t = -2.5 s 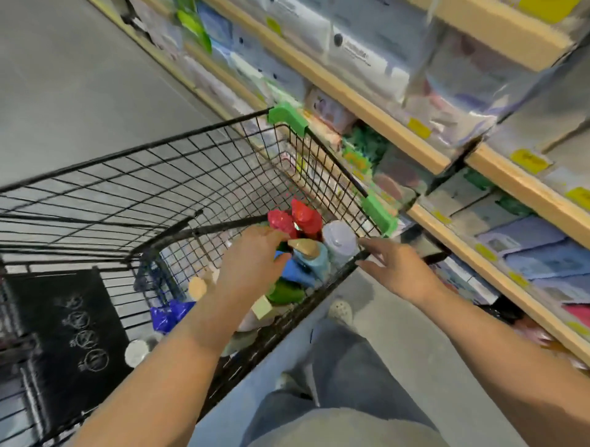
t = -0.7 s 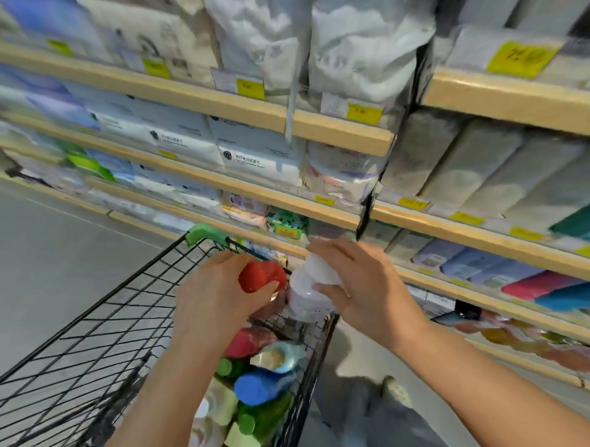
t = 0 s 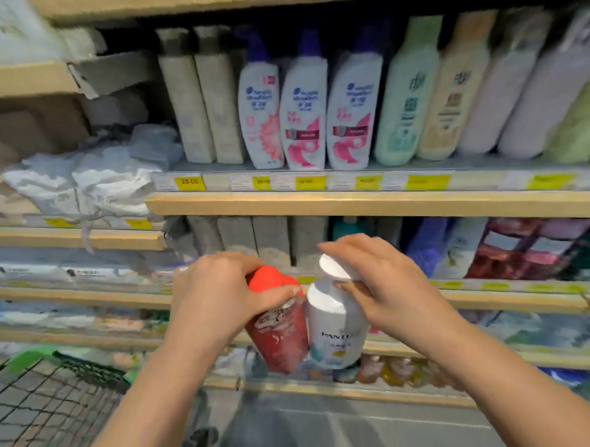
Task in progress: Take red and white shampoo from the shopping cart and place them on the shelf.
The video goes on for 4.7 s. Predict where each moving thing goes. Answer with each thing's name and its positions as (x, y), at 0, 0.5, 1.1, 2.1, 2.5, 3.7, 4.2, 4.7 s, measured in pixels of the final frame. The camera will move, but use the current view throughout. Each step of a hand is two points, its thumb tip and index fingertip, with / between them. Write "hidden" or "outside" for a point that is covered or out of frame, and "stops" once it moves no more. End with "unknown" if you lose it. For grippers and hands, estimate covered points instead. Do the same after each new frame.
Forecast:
red Slek pump bottle: (278, 324) (551, 297) outside outside outside outside outside outside
white Pantene pump bottle: (336, 319) outside outside outside outside outside outside outside
left hand: (306, 292)/(270, 279) outside/(534, 255) outside outside unknown
right hand: (336, 285)/(315, 251) outside/(576, 205) outside outside outside outside outside outside

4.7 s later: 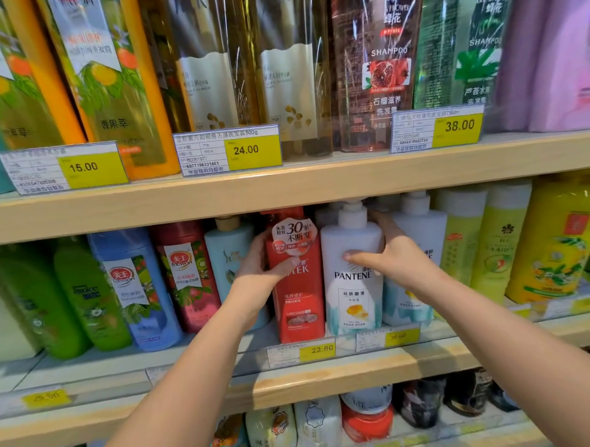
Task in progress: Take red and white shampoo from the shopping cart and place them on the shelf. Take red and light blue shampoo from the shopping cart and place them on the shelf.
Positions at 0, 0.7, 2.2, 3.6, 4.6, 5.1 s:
red Slek pump bottle: (297, 281) (299, 277) (294, 261) stops
white Pantene pump bottle: (353, 275) (353, 275) (350, 261) stops
left hand: (297, 256)/(279, 227) (304, 300)/(290, 272) (274, 353)/(262, 329) unknown
right hand: (338, 249)/(356, 203) (343, 281)/(367, 251) (318, 361)/(306, 332) unknown

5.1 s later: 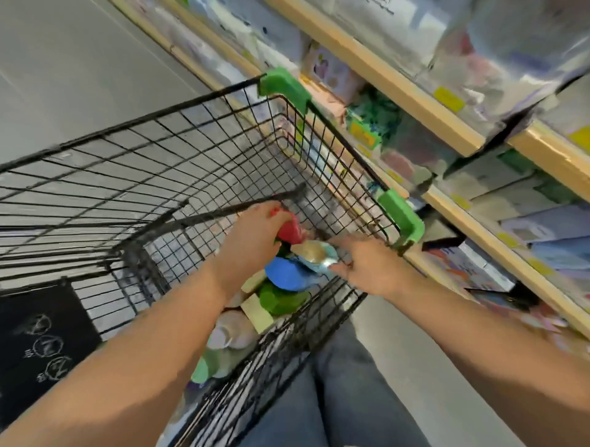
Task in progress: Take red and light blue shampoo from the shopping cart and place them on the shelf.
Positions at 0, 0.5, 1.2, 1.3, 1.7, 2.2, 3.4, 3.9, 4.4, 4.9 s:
pinkish-red flip-cap shampoo bottle: (289, 229) (303, 228) (306, 210) (310, 199) (487, 212) hidden hidden hidden hidden hidden
light blue bottle with gold pump: (317, 256) (324, 251) (335, 243) (348, 234) (576, 270) hidden hidden hidden hidden hidden
left hand: (277, 236)/(290, 205) (302, 234)/(312, 206) (314, 221)/(308, 183) (322, 216)/(314, 167) (532, 240)/outside unknown
right hand: (326, 262)/(323, 237) (330, 248)/(322, 228) (349, 235)/(349, 217) (369, 228)/(373, 208) outside unknown

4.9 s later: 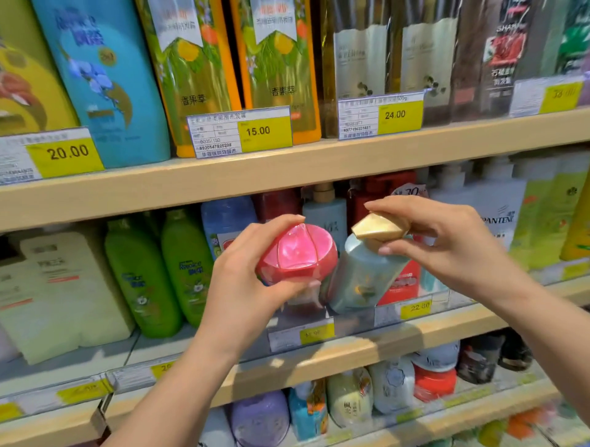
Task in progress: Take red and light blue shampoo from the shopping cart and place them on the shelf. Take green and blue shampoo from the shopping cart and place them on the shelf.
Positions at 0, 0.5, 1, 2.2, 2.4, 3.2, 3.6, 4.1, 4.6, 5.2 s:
light blue bottle with gold pump: (367, 269) (353, 259) (350, 263) (349, 261) (349, 255) stops
left hand: (325, 285)/(312, 208) (308, 231)/(284, 206) (306, 257)/(286, 222) (308, 286)/(293, 256) (288, 291)/(269, 259) outside unknown
right hand: (374, 256)/(355, 206) (341, 222)/(357, 173) (341, 256)/(324, 210) (364, 268)/(338, 212) (351, 285)/(346, 253) outside unknown

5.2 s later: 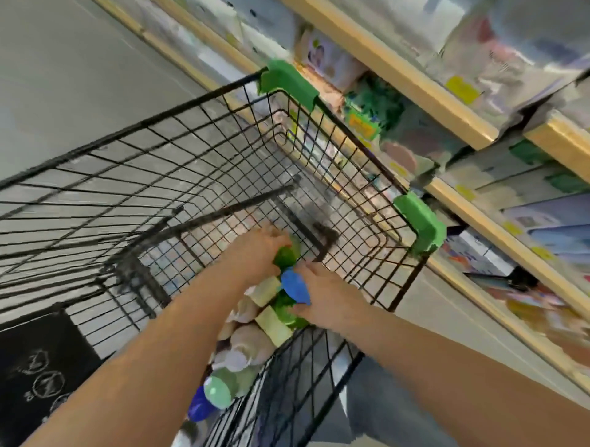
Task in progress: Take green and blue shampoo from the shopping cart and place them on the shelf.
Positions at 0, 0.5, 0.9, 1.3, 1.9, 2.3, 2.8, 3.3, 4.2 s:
green shampoo bottle: (287, 255) (299, 244) (299, 248) (302, 221) hidden hidden hidden hidden hidden
blue flip-cap shampoo bottle: (296, 285) (313, 266) (316, 264) (356, 234) outside hidden hidden hidden hidden
left hand: (278, 265)/(292, 235) (297, 242)/(309, 221) (289, 250)/(308, 230) (304, 227)/(312, 193) unknown
right hand: (287, 305)/(292, 263) (312, 275)/(308, 242) (319, 277)/(313, 241) (375, 258)/(373, 211) unknown

